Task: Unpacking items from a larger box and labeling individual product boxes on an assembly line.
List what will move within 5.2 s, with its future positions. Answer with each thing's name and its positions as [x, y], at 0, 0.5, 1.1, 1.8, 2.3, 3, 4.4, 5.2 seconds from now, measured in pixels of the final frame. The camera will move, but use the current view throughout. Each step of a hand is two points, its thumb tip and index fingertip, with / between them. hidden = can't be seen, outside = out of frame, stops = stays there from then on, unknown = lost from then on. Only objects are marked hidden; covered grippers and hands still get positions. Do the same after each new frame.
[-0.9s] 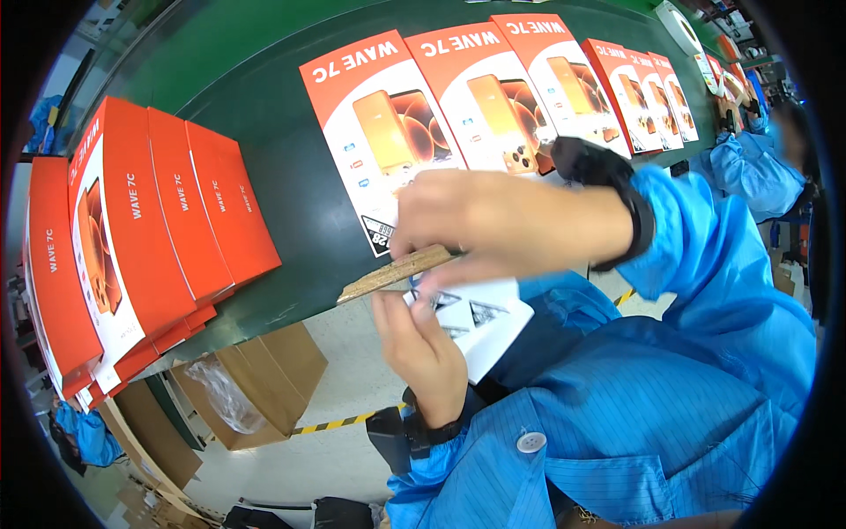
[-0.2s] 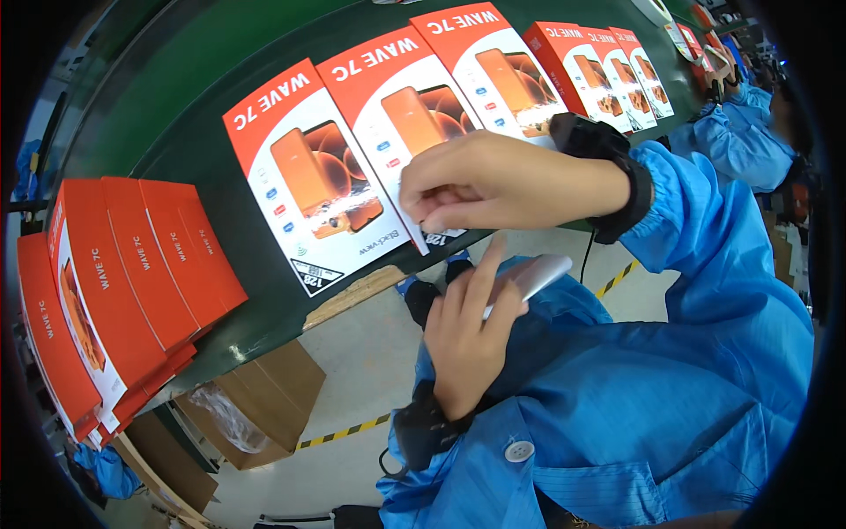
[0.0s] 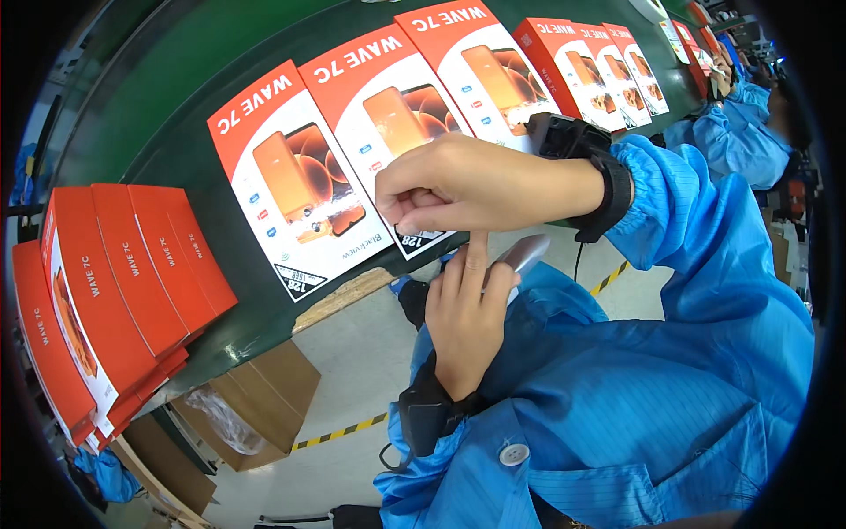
white sticker backing sheet: [521, 259] [517, 269] [479, 317] [540, 337] [542, 310] [559, 235] [629, 183] [595, 280]
three red and white phone boxes: [386, 122] [386, 122] [386, 122] [386, 122] [386, 122] [386, 122] [629, 68] [631, 66]
black triangular 128 sticker: [418, 241] [415, 243] [411, 237] [411, 237] [411, 237] [411, 237] [665, 122] [689, 100]
black triangular 128 sticker: hidden hidden hidden [583, 259] [693, 133] [592, 143] [708, 106] [710, 87]
left hand: [514, 273]/[496, 276] [510, 274]/[490, 277] [444, 294]/[437, 304] [485, 309]/[459, 308] [503, 272]/[492, 268] [553, 226]/[549, 225] [606, 117]/[595, 120] [484, 222]/[491, 224]
right hand: [409, 230]/[405, 221] [407, 233]/[408, 225] [477, 317]/[438, 254] [534, 297]/[525, 268] [579, 165]/[574, 157] [498, 163]/[501, 159] [675, 89]/[662, 65] [535, 217]/[525, 203]

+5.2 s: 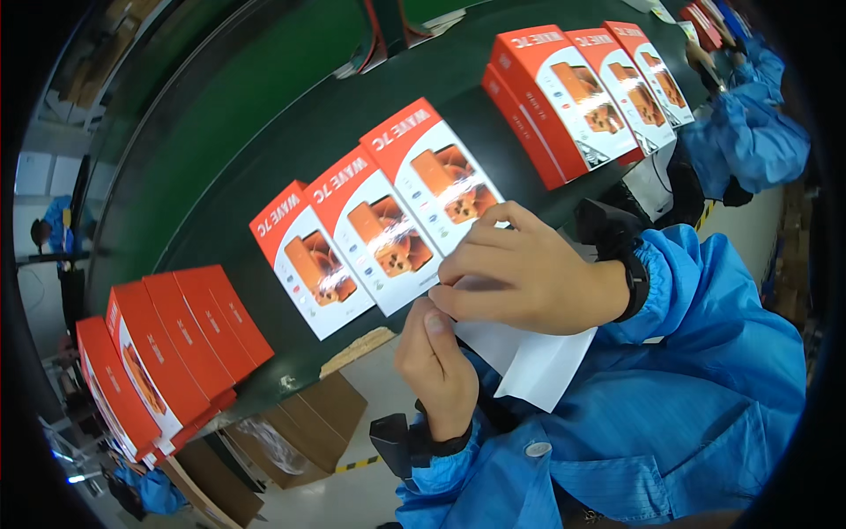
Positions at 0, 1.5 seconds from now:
white sticker backing sheet: [531, 354] [418, 334]
left hand: [426, 312]/[445, 304] [403, 326]/[398, 328]
right hand: [471, 304]/[454, 298] [325, 320]/[324, 315]

